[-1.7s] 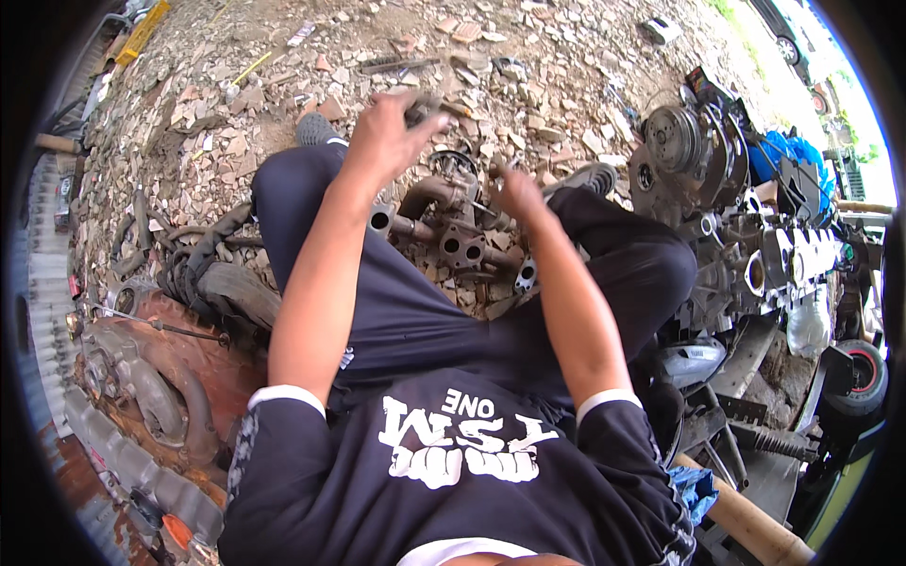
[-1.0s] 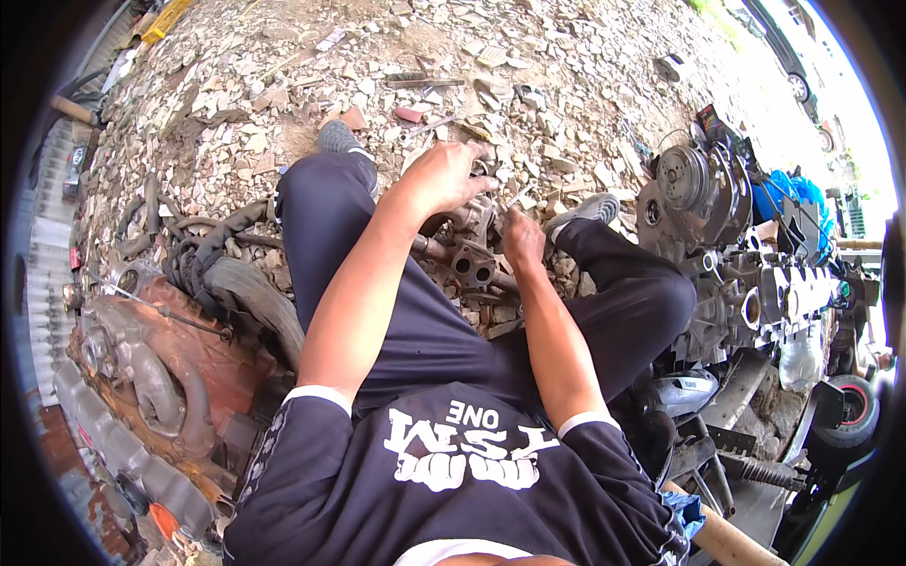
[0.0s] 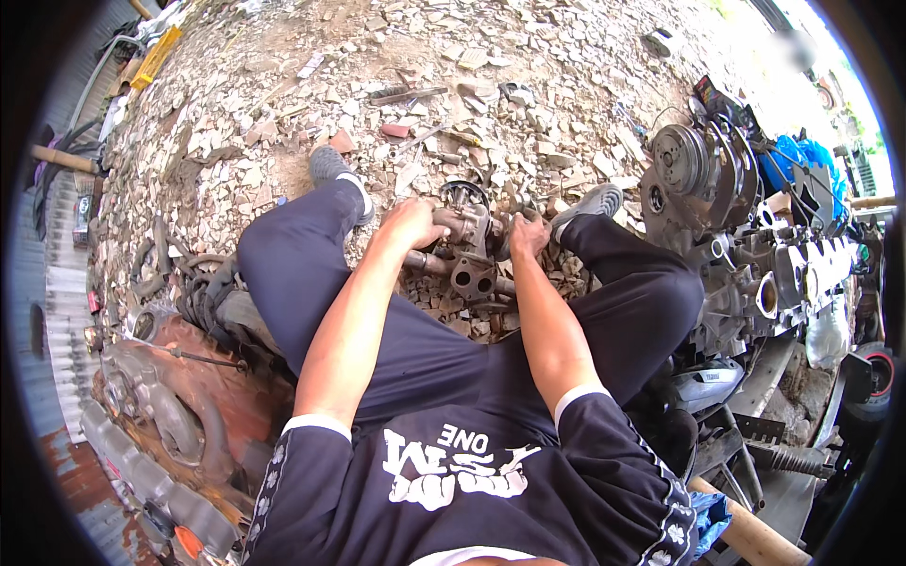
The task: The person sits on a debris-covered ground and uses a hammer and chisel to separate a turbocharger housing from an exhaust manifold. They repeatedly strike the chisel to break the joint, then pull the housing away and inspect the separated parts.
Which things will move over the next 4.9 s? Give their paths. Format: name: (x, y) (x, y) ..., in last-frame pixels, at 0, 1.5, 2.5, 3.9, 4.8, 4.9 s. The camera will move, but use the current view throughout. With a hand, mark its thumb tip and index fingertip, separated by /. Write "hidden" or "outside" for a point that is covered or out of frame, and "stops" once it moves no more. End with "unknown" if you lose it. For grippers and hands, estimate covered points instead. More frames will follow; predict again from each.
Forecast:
short bent metal pipe with flange: hidden hidden (529, 192) (476, 104) (559, 125) (562, 130)
left hand: (444, 235)/(427, 212) (373, 219)/(374, 248) (363, 224)/(364, 242) (371, 217)/(370, 229) (460, 237)/(451, 203) (453, 252)/(447, 215)
right hand: (519, 212)/(531, 210) (532, 234)/(519, 226) (524, 187)/(524, 189) (486, 92)/(471, 90) (557, 130)/(562, 116) (565, 136)/(566, 123)

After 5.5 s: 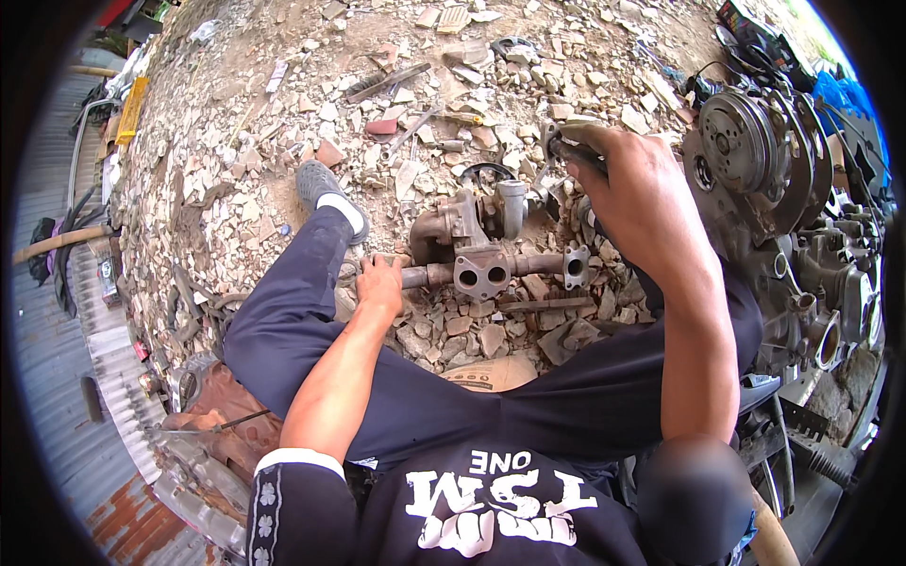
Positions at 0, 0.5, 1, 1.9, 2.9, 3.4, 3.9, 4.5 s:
rusty exhaust manifold with turbocharger: (477, 248) (461, 220) (462, 232) (425, 168) (421, 166) stops
short bent metal pipe with flange: (572, 149) (589, 139) (592, 136) (596, 147) (463, 160) (483, 170) (469, 164) (462, 158)
left hand: (389, 300)/(394, 262) (409, 216)/(385, 192) (468, 278)/(480, 233) (383, 168)/(365, 167) (382, 154)/(371, 158) stops
right hand: (578, 159)/(578, 136) (596, 152)/(596, 122) (610, 148)/(602, 127) (626, 152)/(607, 143) (454, 165)/(459, 153) (466, 167)/(486, 170) (452, 164)/(466, 159) (450, 169)/(455, 154)

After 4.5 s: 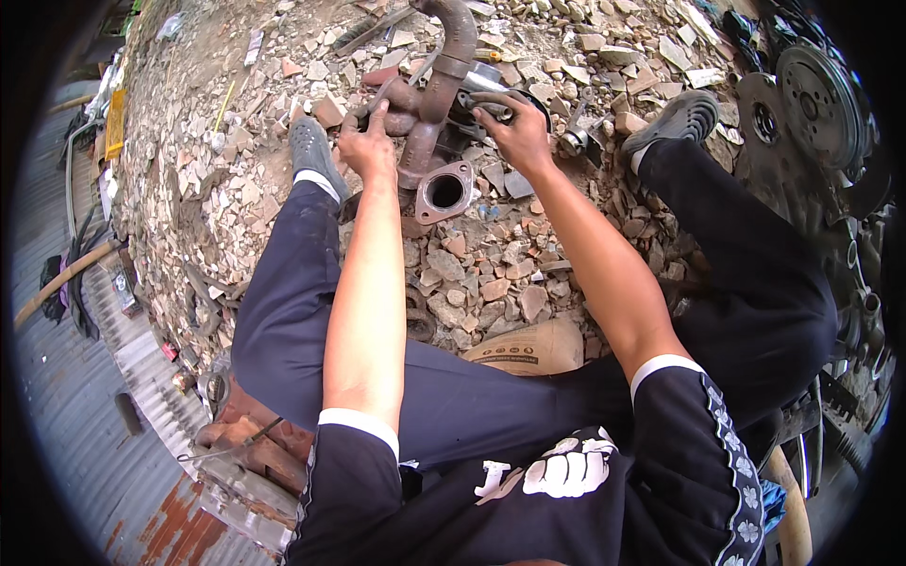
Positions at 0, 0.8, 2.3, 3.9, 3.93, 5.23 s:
rusty exhaust manifold with turbocharger: (432, 116) (433, 119) (354, 191) (335, 105) (335, 105) (388, 114)
short bent metal pipe with flange: (488, 100) (465, 109) hidden outside (357, 5) (360, 75)
left hand: (383, 102)/(373, 106) (379, 103)/(369, 106) (306, 213)/(318, 190) (270, 100)/(268, 72) (283, 92)/(277, 68) (343, 96)/(343, 85)
right hand: (475, 114)/(478, 96) (471, 114)/(465, 98) (795, 108)/outside (350, 30)/(356, 11) (360, 41)/(367, 23) (426, 77)/(393, 58)

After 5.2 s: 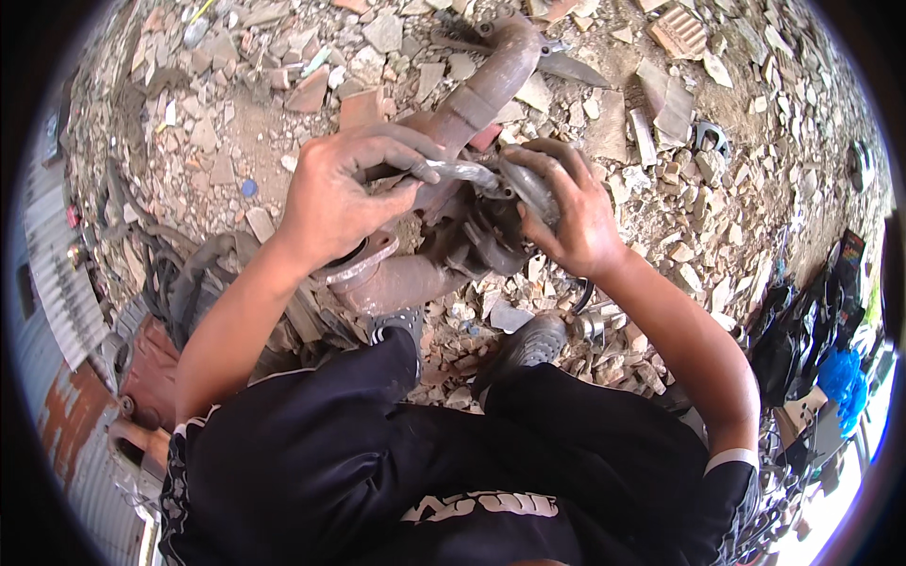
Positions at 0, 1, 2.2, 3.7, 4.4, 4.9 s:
short bent metal pipe with flange: (460, 173) (454, 173) (449, 181) (458, 201) (446, 164) (463, 165)
left hand: (411, 183)/(424, 172) (411, 174)/(432, 155) (415, 188)/(427, 159) (435, 192)/(426, 172) (443, 161)/(410, 101) (456, 160)/(444, 120)
right hand: (531, 217)/(515, 155) (526, 206)/(516, 151) (531, 209)/(528, 154) (528, 208)/(524, 150) (521, 199)/(518, 146) (531, 205)/(525, 148)

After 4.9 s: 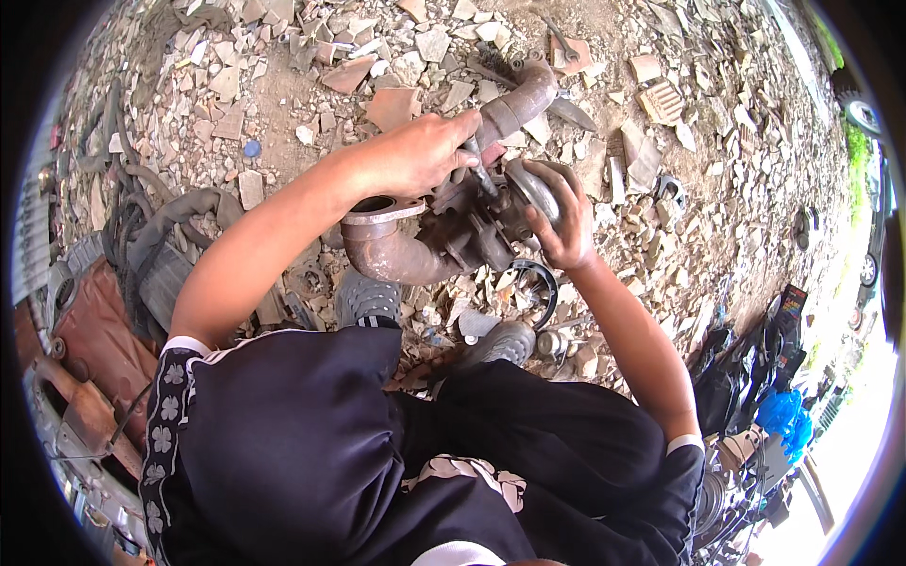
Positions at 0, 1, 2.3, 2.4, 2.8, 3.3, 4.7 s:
rusty exhaust manifold with turbocharger: (456, 201) (456, 202) (456, 206) (452, 200) (433, 185) (436, 184) (454, 191)
short bent metal pipe with flange: (478, 167) (477, 163) (449, 157) (436, 156) (418, 151) (422, 144) (443, 156)
left hand: (477, 160)/(470, 127) (475, 149)/(473, 126) (436, 147)/(439, 126) (423, 145)/(425, 124) (410, 143)/(418, 110) (415, 135)/(419, 101) (435, 147)/(436, 128)
right hand: (528, 211)/(531, 165) (528, 209)/(531, 164) (629, 284)/(647, 279) (618, 289)/(634, 278) (643, 284)/(661, 277) (613, 280)/(635, 264) (531, 319)/(535, 307)

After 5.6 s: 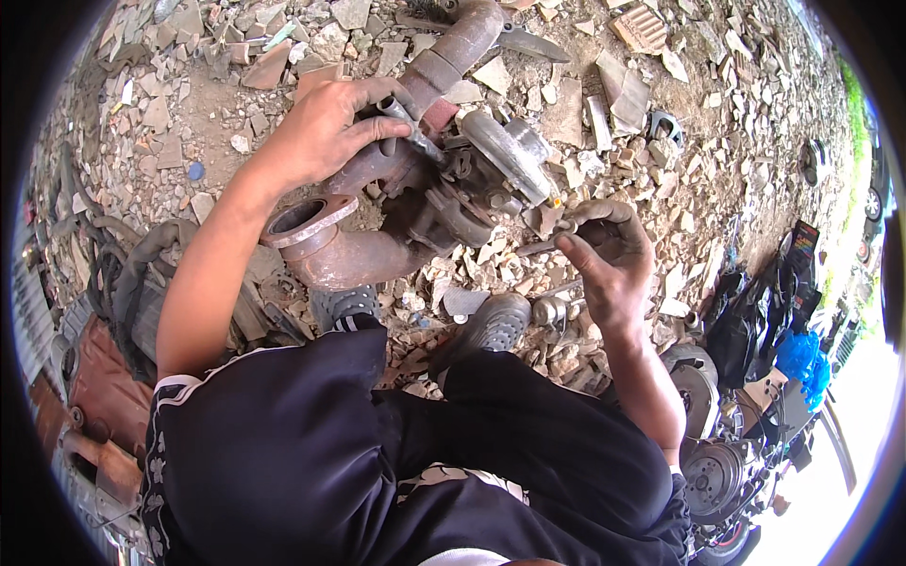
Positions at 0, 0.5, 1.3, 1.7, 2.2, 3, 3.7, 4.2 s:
rusty exhaust manifold with turbocharger: (418, 177) (409, 177) (402, 179) stops
short bent metal pipe with flange: (412, 130) (417, 133) (418, 115) (412, 108) (414, 106) (413, 102) stops
left hand: (401, 125)/(396, 106) (413, 125)/(407, 103) (422, 119)/(416, 98) (421, 119)/(414, 95) (422, 118)/(418, 96) stops
right hand: (563, 243)/(579, 211) (559, 240)/(565, 219) (471, 157)/(460, 149) (467, 155)/(455, 152) (461, 153)/(451, 142) (464, 147)/(459, 129) (456, 156)/(455, 124) (454, 153)/(459, 128)

